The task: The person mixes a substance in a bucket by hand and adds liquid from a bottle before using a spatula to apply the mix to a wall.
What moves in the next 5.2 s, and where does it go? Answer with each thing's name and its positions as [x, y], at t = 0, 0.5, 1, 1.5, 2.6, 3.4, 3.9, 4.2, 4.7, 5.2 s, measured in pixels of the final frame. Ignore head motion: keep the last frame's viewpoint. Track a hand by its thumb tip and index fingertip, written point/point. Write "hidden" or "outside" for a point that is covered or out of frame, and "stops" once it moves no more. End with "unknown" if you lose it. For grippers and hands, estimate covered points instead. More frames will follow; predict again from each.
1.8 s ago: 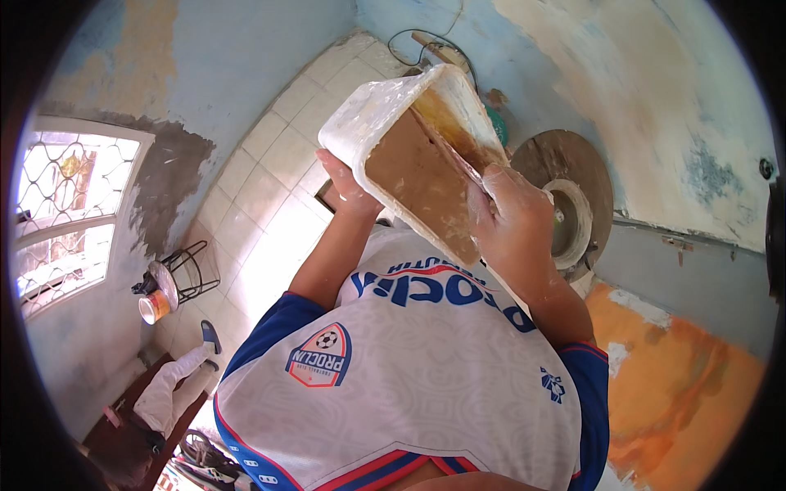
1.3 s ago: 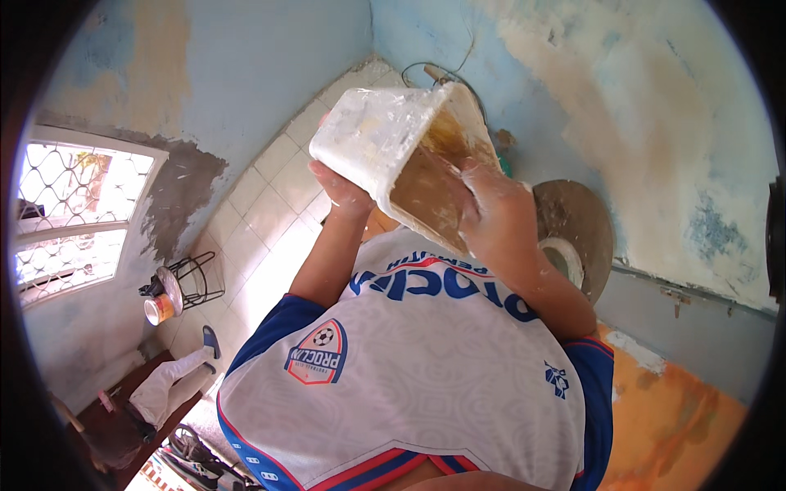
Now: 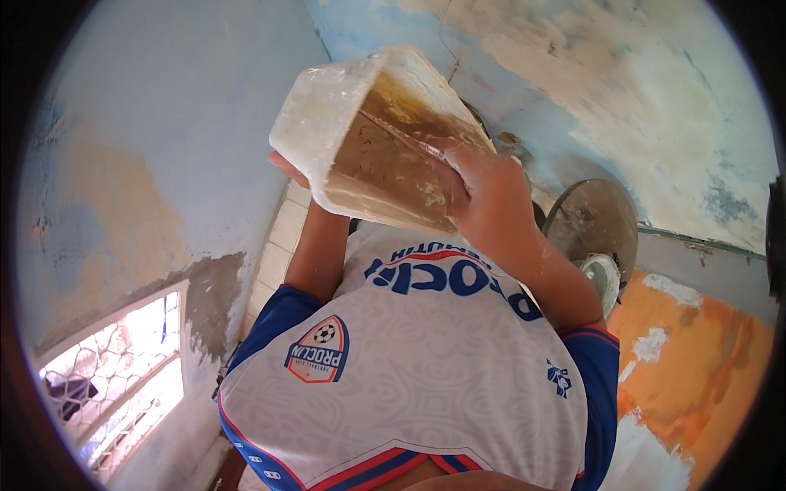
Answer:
white rectangular plastic tub: [378, 137] [310, 93] [297, 85] [307, 73] [294, 73] [314, 79] [316, 88] [313, 88] [306, 86] [327, 73]
flat red plastic spatula: [411, 140] [306, 78] [282, 80] [295, 70] [296, 76] [308, 95] [319, 91] [305, 102] [294, 90] [391, 46]
left hand: [266, 155]/[307, 89] [220, 82]/[272, 35] [213, 75]/[263, 30] [217, 70]/[271, 26] [207, 77]/[265, 30] [231, 73]/[287, 34] [234, 76]/[290, 39] [227, 84]/[280, 46] [225, 82]/[266, 45] [258, 76]/[300, 53]
right hand: [442, 168]/[433, 148] [333, 115]/[327, 92] [294, 99]/[299, 97] [305, 87]/[310, 84] [309, 91]/[309, 87] [316, 105]/[324, 100] [322, 100]/[330, 100] [316, 117]/[319, 111] [299, 114]/[308, 100] [398, 73]/[404, 55]

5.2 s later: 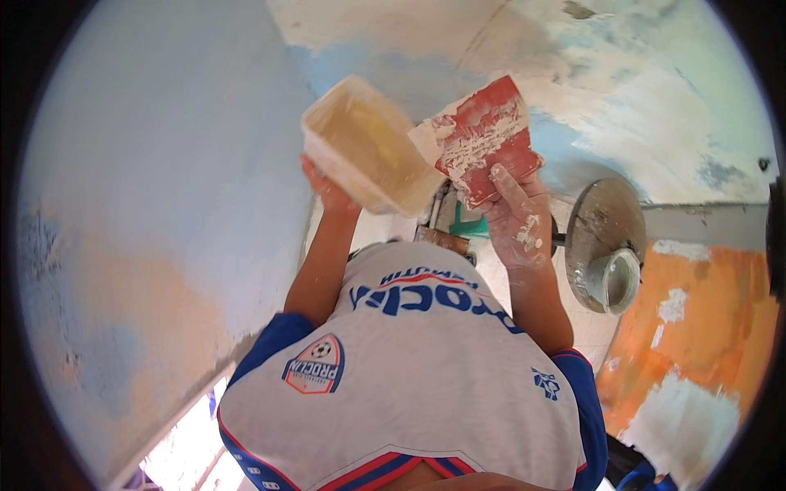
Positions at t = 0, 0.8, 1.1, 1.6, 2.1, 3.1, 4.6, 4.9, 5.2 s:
white rectangular plastic tub: [372, 147] [366, 168] [345, 134] [369, 74] [374, 52] [398, 64] [394, 76] [397, 78] [401, 81]
flat red plastic spatula: [481, 140] [547, 160] [561, 99] [640, 98] [664, 76] [643, 54] [700, 112] [612, 62] [694, 100]
left hand: [298, 158]/[335, 126] [327, 172]/[355, 146] [309, 138]/[338, 113] [329, 74]/[359, 61] [332, 46]/[365, 41] [359, 54]/[386, 52] [354, 73]/[382, 65] [355, 76]/[383, 67] [360, 75]/[388, 69]
right hand: [498, 172]/[493, 149] [556, 175]/[553, 162] [567, 109]/[565, 101] [638, 106]/[637, 102] [645, 84]/[666, 75] [632, 66]/[644, 55] [686, 104]/[695, 102] [625, 71]/[635, 61] [680, 93]/[688, 94]

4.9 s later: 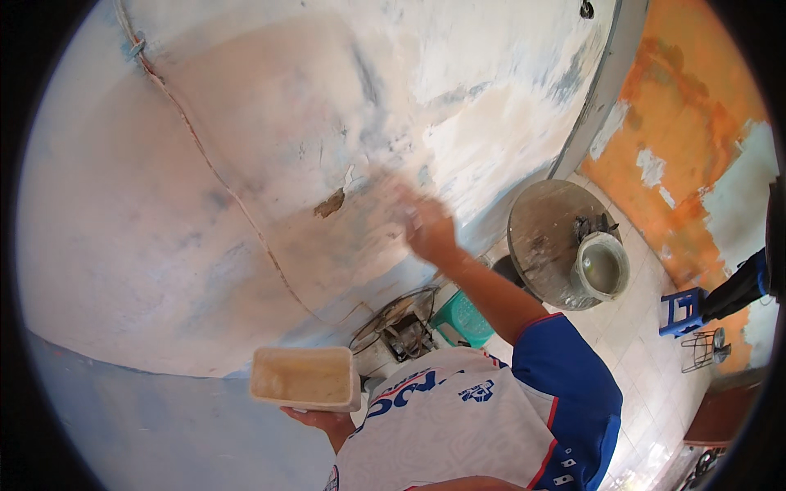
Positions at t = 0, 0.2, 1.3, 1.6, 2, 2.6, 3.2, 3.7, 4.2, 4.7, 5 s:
white rectangular plastic tub: [305, 378] [308, 378] [305, 388] [307, 383] [313, 383] [314, 381] [323, 379] [326, 382] [322, 402] [341, 465] [361, 468]
flat red plastic spatula: [399, 203] [489, 95] [492, 104] [400, 180] [389, 177] [378, 198] [457, 150] [456, 146] [407, 196] [344, 276] [381, 433]
left hand: [282, 409]/[289, 378] [284, 406]/[293, 377] [281, 415]/[292, 386] [282, 411]/[291, 380] [289, 409]/[298, 382] [288, 408]/[292, 379] [294, 409]/[297, 378] [298, 407]/[305, 377] [296, 430]/[299, 397] outside/[313, 460] outside/[324, 460]
right hand: [416, 191]/[411, 168] [474, 111]/[479, 96] [475, 119]/[481, 105] [419, 193]/[415, 169] [406, 192]/[400, 171] [399, 204]/[390, 184] [444, 153]/[450, 128] [456, 143]/[459, 124] [414, 186]/[410, 166] [371, 277]/[358, 257] [403, 433]/[390, 421]

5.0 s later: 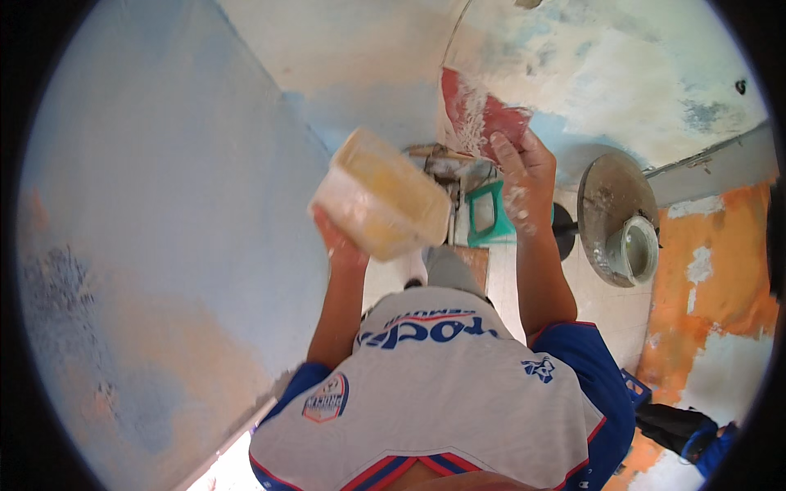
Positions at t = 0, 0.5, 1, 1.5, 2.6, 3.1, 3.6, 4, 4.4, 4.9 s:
white rectangular plastic tub: [381, 196] [416, 181] [541, 260] [587, 302] [651, 185] [630, 175] [636, 182] stops
flat red plastic spatula: [481, 117] [508, 241] [546, 268] [592, 309] [653, 193] [631, 183] [636, 192] stops
left hand: [311, 207]/[342, 177] [359, 185]/[368, 168] [494, 246]/[518, 228] [564, 290]/[577, 278] [633, 174]/[637, 171] [615, 171]/[614, 175] [608, 184]/[597, 182] [623, 237]/[620, 219] [618, 236]/[623, 221] [624, 238]/[628, 226]
right hand: [494, 138]/[487, 124] [531, 250]/[526, 229] [613, 274]/[617, 254] [627, 312]/[611, 309] [665, 214]/[657, 204] [638, 203]/[633, 194] [660, 221]/[657, 215] [615, 258]/[612, 257] [614, 269]/[611, 266] [587, 245]/[582, 246]

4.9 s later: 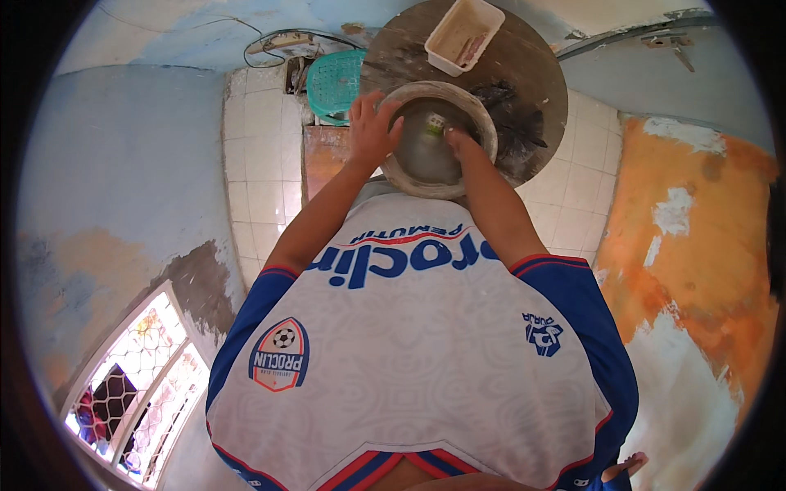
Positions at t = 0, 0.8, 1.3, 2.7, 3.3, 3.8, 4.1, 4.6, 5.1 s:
small plastic bottle: [435, 125] hidden hidden [418, 155] hidden hidden hidden hidden hidden
left hand: [400, 121]/[399, 103] [419, 146]/[411, 126] [431, 135]/[420, 127] [429, 143]/[426, 140] [424, 146]/[423, 140] [417, 160]/[419, 152] [420, 159]/[422, 151] [428, 153]/[430, 146] [429, 148]/[431, 141]
right hand: [438, 131]/[439, 131] [423, 147]/[428, 142] [439, 145]/[442, 141] [437, 157]/[442, 148] [444, 145]/[446, 141] [435, 154]/[437, 153] [429, 158]/[432, 160] stops

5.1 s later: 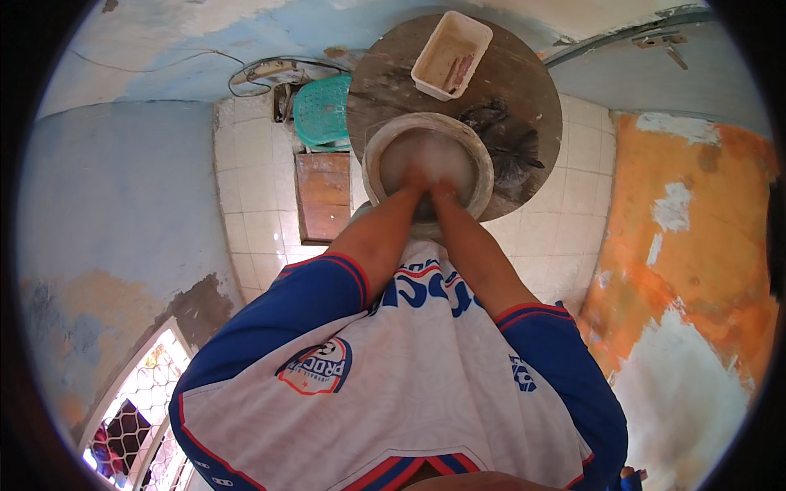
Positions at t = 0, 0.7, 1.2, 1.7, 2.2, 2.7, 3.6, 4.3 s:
small plastic bottle: hidden hidden [423, 178] [424, 183] [425, 189] [430, 192] [439, 161] [446, 166]
left hand: [425, 174]/[426, 166] [424, 175]/[425, 169] [428, 156]/[419, 156] [420, 159]/[411, 161] [417, 161]/[411, 168] [427, 160]/[420, 157] [442, 153]/[445, 155] [424, 125]/[441, 137]
right hand: [426, 185]/[433, 182] [432, 186]/[435, 183] [436, 165]/[441, 165] [435, 169]/[439, 167] [432, 167]/[438, 161] [432, 179]/[444, 166] [452, 161]/[440, 159] [434, 185]/[453, 158]

